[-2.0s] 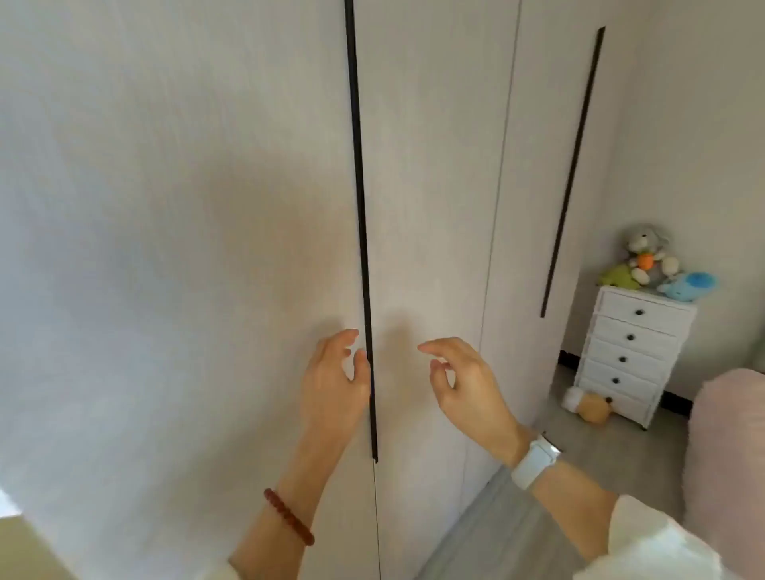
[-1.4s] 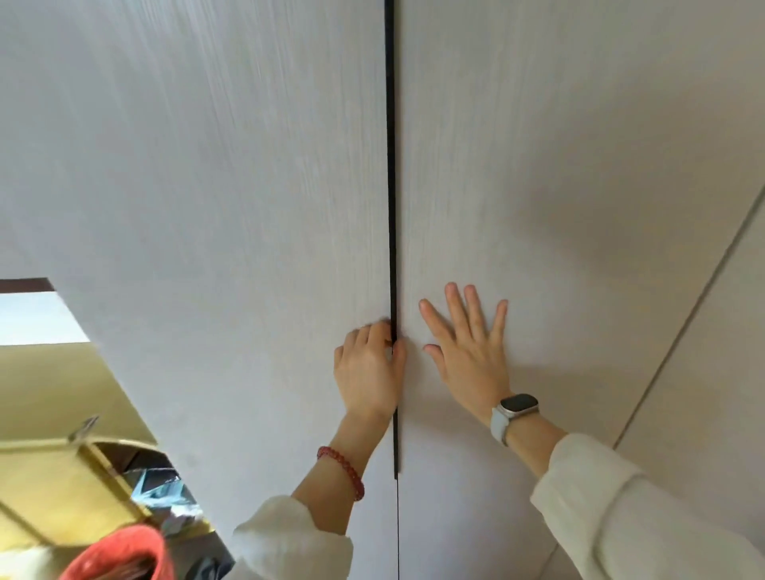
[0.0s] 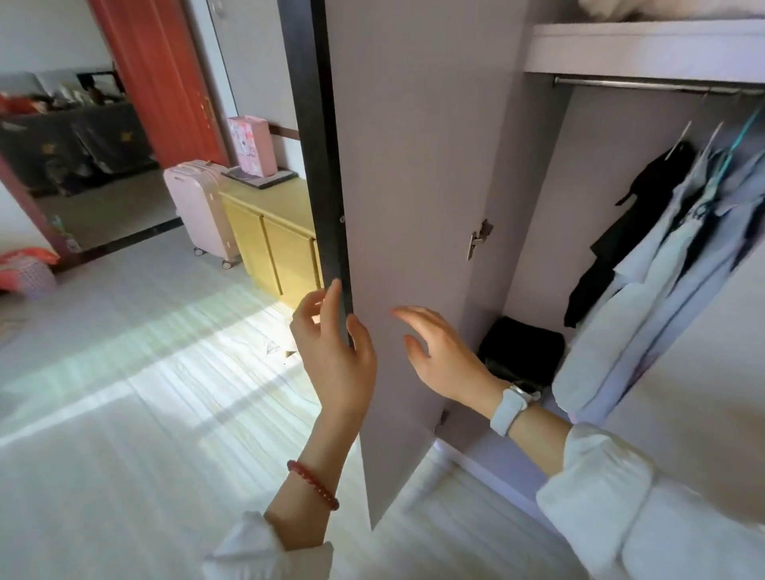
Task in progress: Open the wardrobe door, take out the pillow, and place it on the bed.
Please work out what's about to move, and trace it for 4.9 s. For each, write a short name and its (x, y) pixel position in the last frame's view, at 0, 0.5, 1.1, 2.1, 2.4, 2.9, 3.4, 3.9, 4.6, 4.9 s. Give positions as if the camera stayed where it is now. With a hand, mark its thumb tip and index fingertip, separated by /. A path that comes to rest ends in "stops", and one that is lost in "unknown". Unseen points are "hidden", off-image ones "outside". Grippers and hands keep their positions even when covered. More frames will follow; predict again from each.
pale wardrobe door with black handle: (406, 227) (429, 191) stops
plain pale wardrobe door: (711, 383) (711, 383) outside hidden hidden hidden hidden hidden hidden hidden
white cartoon-print pillow: (681, 8) (681, 8) (681, 8) (681, 8) (681, 8) (681, 8) outside outside outside hidden
left hand: (348, 314)/(333, 280) (638, 296)/(645, 272) outside unknown
right hand: (406, 333)/(391, 306) (736, 336)/(715, 318) outside unknown

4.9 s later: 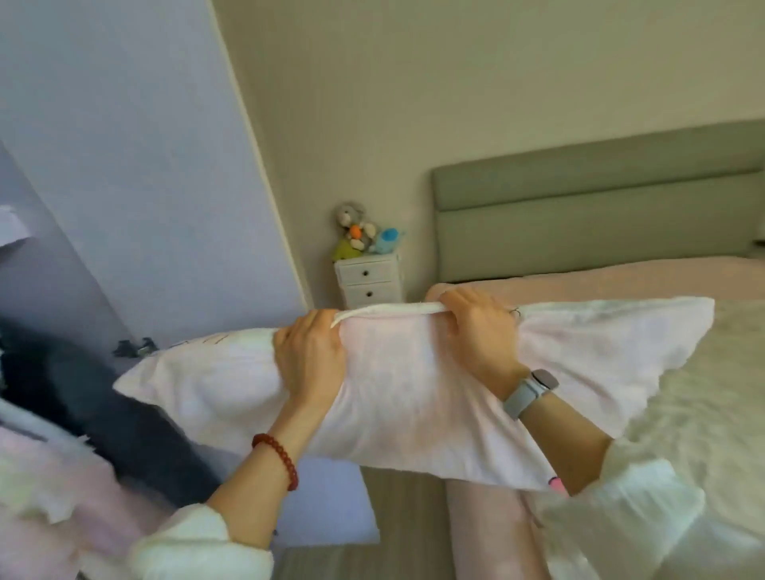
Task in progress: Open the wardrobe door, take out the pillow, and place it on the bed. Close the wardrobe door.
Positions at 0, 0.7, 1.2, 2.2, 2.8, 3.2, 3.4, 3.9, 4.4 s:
plain pale wardrobe door: (155, 215) (155, 215) (194, 212) outside outside stops
white cartoon-print pillow: (406, 383) outside stops
left hand: (326, 336)/(335, 330) (443, 354)/(447, 335) (222, 310)/(219, 268) outside unknown
right hand: (452, 316)/(441, 308) (536, 375)/(529, 355) (283, 275)/(296, 245) outside unknown

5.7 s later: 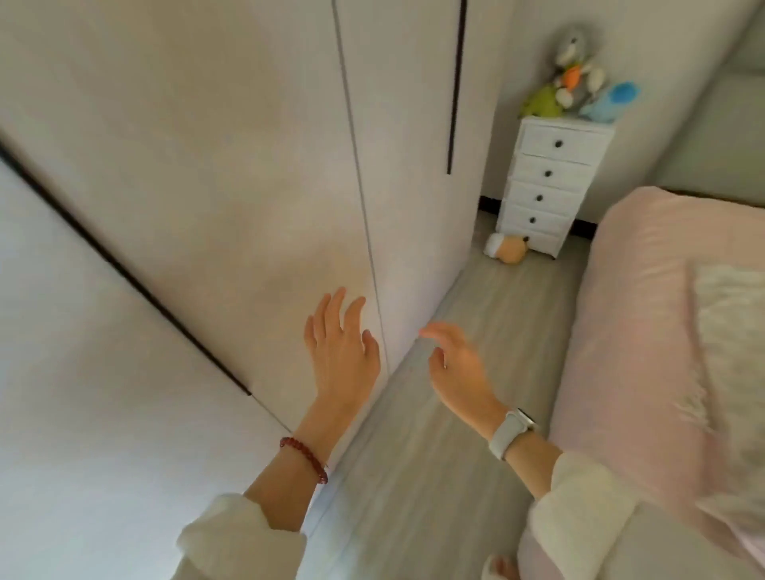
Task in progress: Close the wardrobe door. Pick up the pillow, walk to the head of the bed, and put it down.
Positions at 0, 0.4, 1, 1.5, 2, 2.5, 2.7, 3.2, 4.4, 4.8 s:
white cartoon-print pillow: (735, 526) (735, 526) outside outside outside outside outside outside hidden hidden
left hand: (362, 334)/(358, 301) (743, 413)/(752, 392) outside outside outside outside outside outside unknown
right hand: (440, 352)/(420, 333) outside outside outside outside outside outside unknown

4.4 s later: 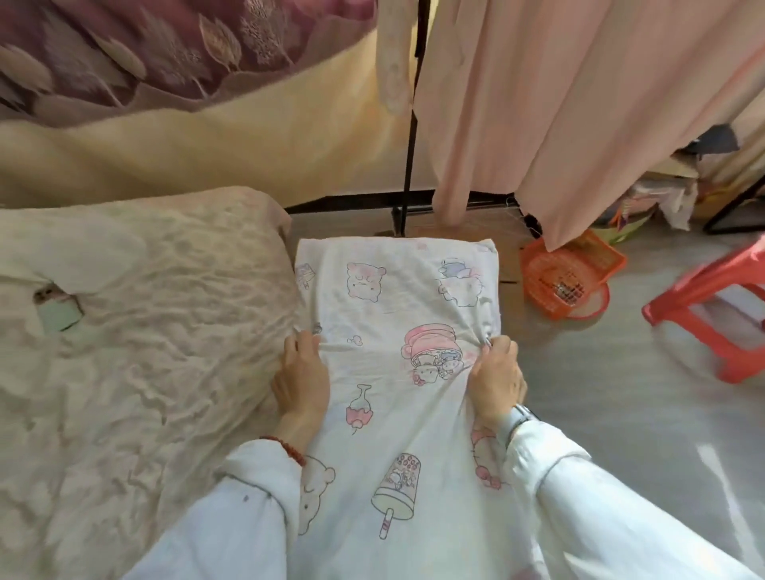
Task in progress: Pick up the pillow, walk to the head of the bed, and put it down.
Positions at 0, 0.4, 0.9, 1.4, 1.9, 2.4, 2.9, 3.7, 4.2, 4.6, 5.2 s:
white cartoon-print pillow: (400, 413) (331, 234) (260, 120) (186, 40) (155, 20) (76, 56) outside outside outside outside outside
left hand: (310, 340)/(304, 338) (246, 218)/(245, 229) (184, 120)/(186, 131) (109, 73)/(113, 88) (80, 54)/(84, 70) (8, 100)/(16, 112) outside outside outside outside outside
right hand: (488, 347)/(491, 348) (389, 194)/(389, 201) (300, 97)/(303, 103) (188, 28)/(191, 32) (141, 5)/(147, 12) (64, 33)/(69, 40) outside outside outside outside outside

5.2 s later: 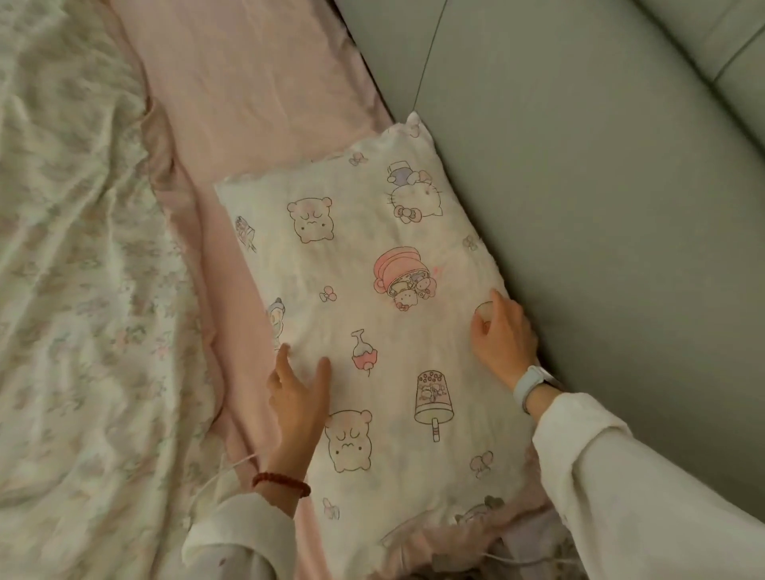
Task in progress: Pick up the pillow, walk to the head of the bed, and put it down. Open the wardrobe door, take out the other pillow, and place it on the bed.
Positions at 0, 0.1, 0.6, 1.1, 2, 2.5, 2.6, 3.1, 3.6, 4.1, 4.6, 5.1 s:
white cartoon-print pillow: (382, 335) (381, 330) (376, 342) (384, 334) (388, 348) (386, 355) (381, 364) stops
left hand: (325, 359)/(286, 346) (338, 365)/(294, 352) (340, 391)/(297, 371) (341, 432)/(321, 448) (350, 360)/(293, 333) (340, 373)/(283, 344) (320, 386)/(269, 358) outside unknown
right hand: (477, 316)/(493, 289) (476, 320)/(508, 300) (484, 348)/(512, 335) (538, 399)/(550, 394) (471, 325)/(516, 303) (465, 339)/(503, 309) (447, 349)/(476, 318) outside unknown

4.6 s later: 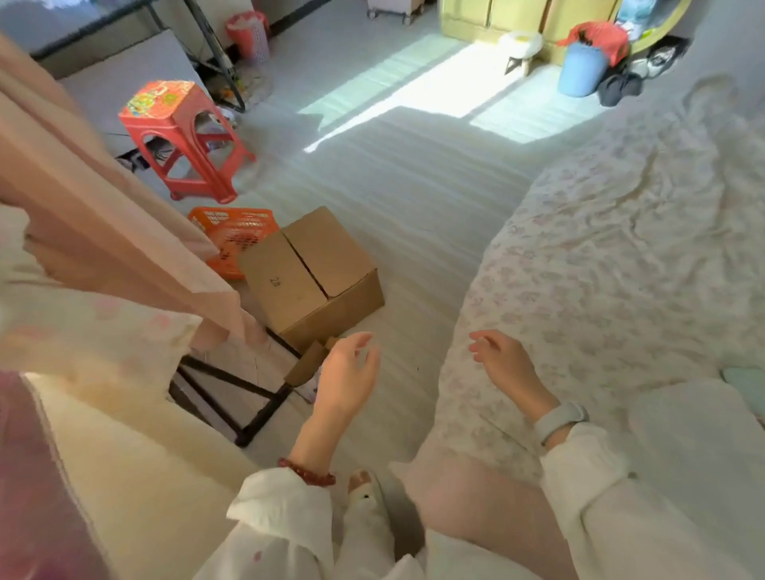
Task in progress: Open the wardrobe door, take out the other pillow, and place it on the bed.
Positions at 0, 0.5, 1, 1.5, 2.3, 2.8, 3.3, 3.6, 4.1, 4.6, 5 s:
left hand: (375, 343)/(369, 330) (401, 179)/(401, 179) (508, 5)/(509, 9) outside outside outside outside outside outside outside outside
right hand: (480, 337)/(467, 337) (467, 206)/(461, 210) (560, 28)/(553, 34) outside outside outside outside outside outside outside outside

